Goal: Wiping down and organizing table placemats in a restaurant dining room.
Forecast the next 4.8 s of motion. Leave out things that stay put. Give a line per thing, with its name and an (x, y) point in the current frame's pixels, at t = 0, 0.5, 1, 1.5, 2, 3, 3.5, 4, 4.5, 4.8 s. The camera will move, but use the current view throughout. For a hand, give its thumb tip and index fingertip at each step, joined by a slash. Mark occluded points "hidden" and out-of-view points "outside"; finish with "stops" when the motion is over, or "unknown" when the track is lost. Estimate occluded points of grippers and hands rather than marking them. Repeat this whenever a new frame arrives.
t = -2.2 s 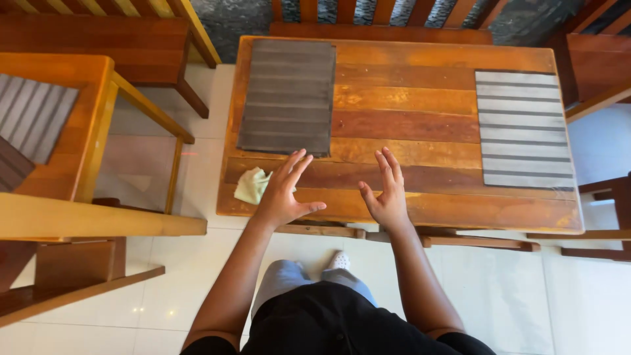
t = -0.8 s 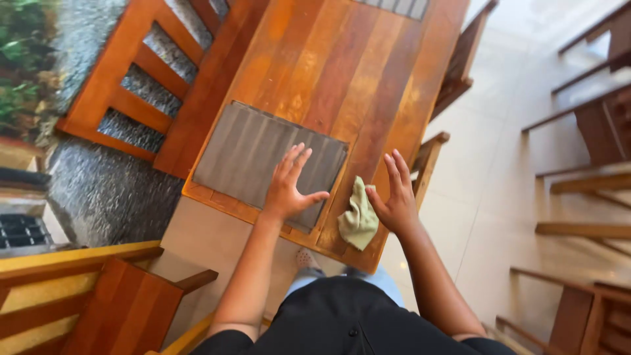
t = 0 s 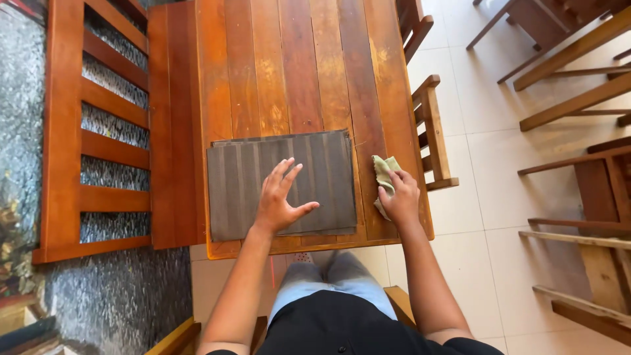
light green cleaning cloth: (385, 179) (380, 172) (276, 175) (236, 196) (237, 196) (247, 184) (324, 173) (243, 173) (330, 161) (279, 156)
left hand: (318, 206)/(299, 166) (304, 212)/(287, 174) (241, 225)/(222, 185) (220, 234)/(206, 193) (232, 220)/(220, 190) (243, 201)/(233, 182) (241, 197)/(232, 179) (234, 179)/(232, 166) (237, 180)/(234, 166) (236, 166)/(237, 159)
right hand: (380, 188)/(388, 169) (381, 185)/(384, 175) (286, 191)/(286, 177) (246, 212)/(258, 185) (246, 209)/(249, 187) (243, 204)/(241, 190) (323, 194)/(321, 176) (237, 194)/(233, 179) (329, 185)/(328, 163) (283, 181)/(279, 161)

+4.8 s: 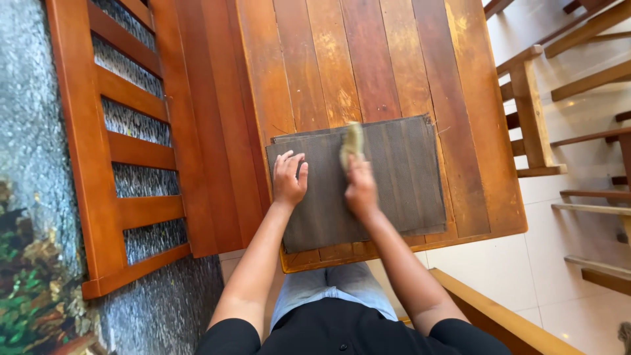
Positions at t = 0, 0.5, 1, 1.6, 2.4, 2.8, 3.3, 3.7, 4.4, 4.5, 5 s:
light green cleaning cloth: (352, 150) (310, 150) (396, 133) (355, 146) (312, 172) (408, 161) (313, 194) (406, 182) (417, 195) (432, 191) (508, 164)
left hand: (305, 164)/(302, 156) (303, 160)/(291, 145) (309, 160)/(295, 143) (320, 167)/(308, 148) (303, 187)/(298, 174) (305, 188)/(303, 173) (305, 207)/(300, 193) (307, 207)/(302, 189) (362, 236)/(350, 201) (383, 236)/(368, 198) (446, 222)/(435, 183)
right hand: (355, 177)/(351, 155) (305, 170)/(302, 155) (393, 149)/(392, 129) (357, 162)/(353, 150) (306, 198)/(303, 180) (411, 177)/(409, 159) (307, 214)/(305, 197) (409, 198)/(405, 191) (434, 220)/(428, 199) (445, 214)/(441, 195) (509, 193)/(514, 169)

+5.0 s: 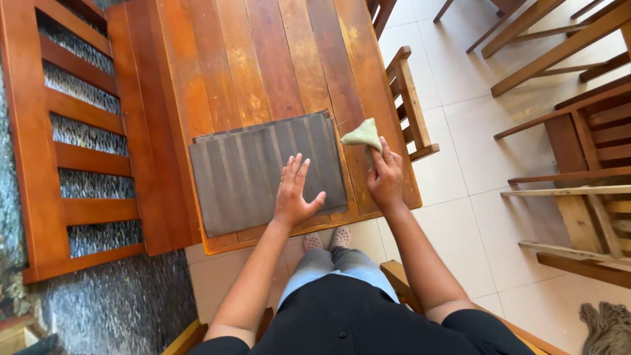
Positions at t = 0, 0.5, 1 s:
light green cleaning cloth: (366, 141) (382, 161) (374, 173)
left hand: (322, 194)/(306, 161) (321, 191)/(306, 163) (250, 199)/(234, 178)
right hand: (375, 167)/(371, 145) (366, 180)/(369, 165) (321, 181)/(320, 163)

